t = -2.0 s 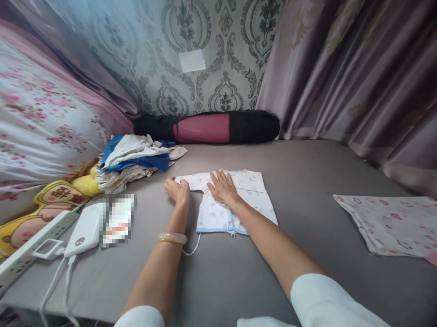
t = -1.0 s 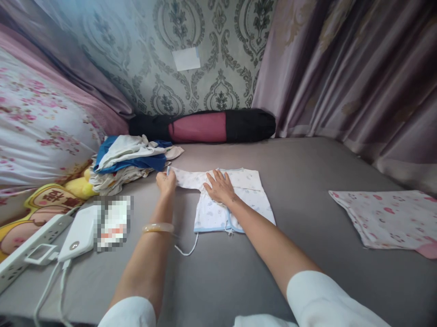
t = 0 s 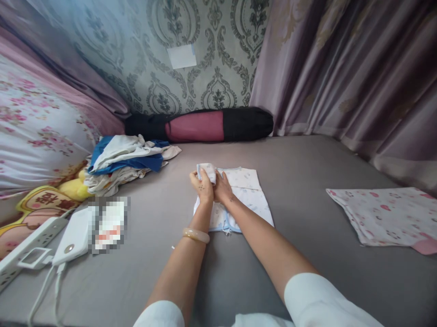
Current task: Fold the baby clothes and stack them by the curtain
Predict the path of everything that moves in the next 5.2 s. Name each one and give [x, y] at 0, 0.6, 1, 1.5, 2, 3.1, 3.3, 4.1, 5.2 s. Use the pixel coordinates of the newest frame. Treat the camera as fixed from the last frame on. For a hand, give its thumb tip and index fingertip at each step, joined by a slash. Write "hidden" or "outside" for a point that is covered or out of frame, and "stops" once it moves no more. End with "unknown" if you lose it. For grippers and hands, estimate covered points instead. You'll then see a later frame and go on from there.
left hand: [200, 170]/[200, 173] [199, 171]/[199, 174] [210, 173]/[213, 174] [215, 171]/[219, 172] [207, 172]/[211, 171] [223, 180]/[218, 175] [223, 180]/[216, 175] [223, 183]/[220, 172] [212, 180]/[212, 174]
right hand: [207, 188]/[204, 174] [221, 173]/[214, 168] [222, 166]/[216, 168] [219, 167]/[216, 166] [223, 165]/[217, 167] [230, 177]/[229, 164] [232, 177]/[230, 165] [219, 178]/[218, 172] [222, 181]/[225, 172]

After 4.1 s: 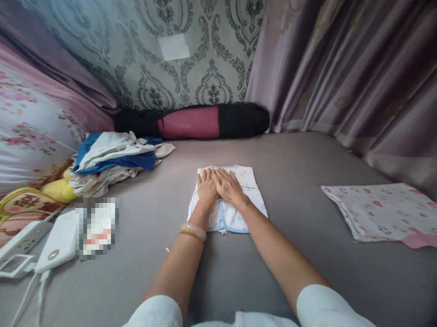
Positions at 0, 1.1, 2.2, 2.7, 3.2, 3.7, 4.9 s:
left hand: [219, 181]/[216, 170] [208, 178]/[208, 173] [214, 177]/[209, 171] [215, 177]/[209, 171] [215, 199]/[213, 187] [218, 210]/[213, 195] [177, 253]/[173, 258]
right hand: [214, 177]/[213, 170] [218, 179]/[221, 170] [221, 177]/[223, 168] [223, 177]/[227, 169] [226, 201]/[227, 186] [226, 212]/[226, 195] [270, 204]/[269, 196]

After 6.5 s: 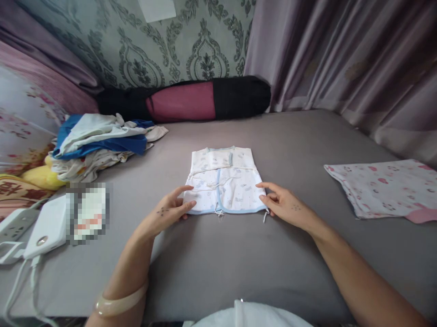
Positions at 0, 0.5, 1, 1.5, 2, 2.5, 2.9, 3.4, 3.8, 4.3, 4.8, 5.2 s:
white baby shirt with blue trim: [223, 181] [223, 182] [225, 188] [223, 179] [223, 175] stops
left hand: [197, 202]/[196, 192] [193, 203]/[196, 199] [179, 206]/[181, 203] [180, 191]/[187, 185] [190, 185]/[193, 175] [200, 171]/[199, 168] [202, 166]/[195, 163] [203, 177]/[198, 165] [202, 179]/[198, 171] [215, 175]/[212, 164] [221, 170]/[221, 163] [221, 170]/[219, 162]
right hand: [259, 198]/[255, 190] [260, 201]/[254, 200] [276, 203]/[270, 199] [268, 190]/[260, 182] [257, 193]/[252, 174] [249, 189]/[247, 169] [247, 187]/[247, 164] [247, 185]/[249, 164] [250, 182]/[252, 168] [236, 178]/[232, 166] [225, 174]/[220, 164] [225, 174]/[221, 164]

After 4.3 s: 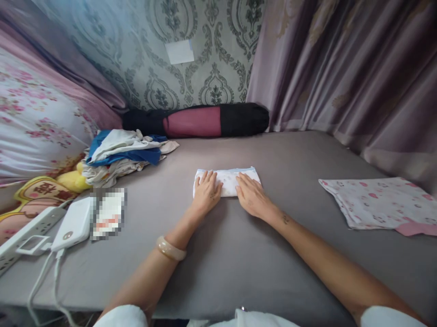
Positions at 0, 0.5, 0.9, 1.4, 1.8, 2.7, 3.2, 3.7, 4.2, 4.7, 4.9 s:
left hand: [220, 184]/[218, 174] [225, 181]/[225, 174] [225, 180]/[224, 174] [225, 181]/[226, 174] [225, 180]/[225, 175] [221, 181]/[216, 175] [218, 180]/[212, 174] [214, 180]/[209, 173] [208, 181]/[204, 173] [206, 179]/[198, 173] [205, 179]/[198, 174]
right hand: [238, 187]/[235, 177] [229, 184]/[224, 175] [229, 184]/[225, 175] [229, 183]/[226, 174] [230, 183]/[227, 175] [233, 183]/[235, 173] [237, 182]/[239, 172] [242, 182]/[243, 172] [246, 181]/[248, 170] [250, 178]/[254, 170] [250, 178]/[255, 170]

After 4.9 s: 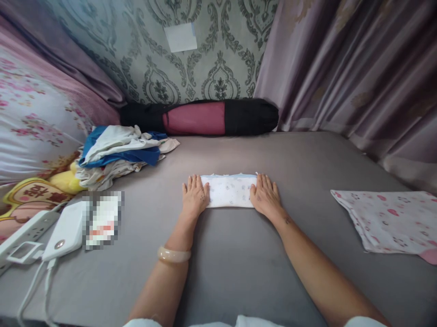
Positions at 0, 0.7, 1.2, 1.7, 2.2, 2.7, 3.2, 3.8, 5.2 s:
left hand: [206, 185]/[199, 177] [218, 187]/[212, 178] [228, 190]/[224, 180] [200, 174]/[210, 175] [182, 174]/[196, 175] [175, 175]/[189, 175] [173, 176]/[187, 175] [178, 174]/[192, 175] [219, 182]/[221, 181]
right hand: [254, 185]/[260, 175] [241, 188]/[244, 177] [233, 190]/[234, 179] [224, 188]/[227, 176] [220, 189]/[223, 178] [212, 191]/[216, 179] [199, 191]/[201, 179] [210, 191]/[211, 179] [232, 187]/[235, 176]

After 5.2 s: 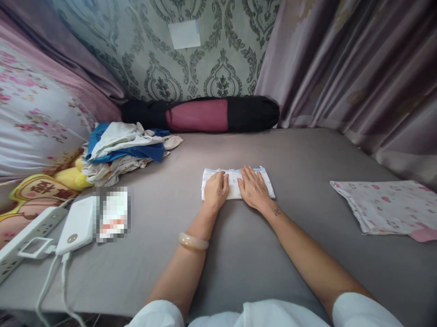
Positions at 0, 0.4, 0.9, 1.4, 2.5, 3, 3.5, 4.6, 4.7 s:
white baby shirt with blue trim: [238, 183] [238, 183] [238, 183] [238, 183] [239, 184] [248, 160] [245, 179] [240, 186] [240, 186]
left hand: [227, 176]/[228, 175] [230, 181]/[228, 176] [224, 179]/[218, 171] [218, 177]/[219, 174] [219, 174]/[220, 171] [217, 155]/[219, 154] [214, 182]/[219, 180] [238, 183]/[238, 173] [238, 183]/[238, 175]
right hand: [239, 180]/[241, 170] [240, 181]/[242, 171] [250, 178]/[255, 169] [253, 174]/[253, 174] [259, 171]/[253, 165] [274, 154]/[267, 152] [274, 184]/[266, 183] [242, 185]/[239, 174] [242, 186]/[239, 174]

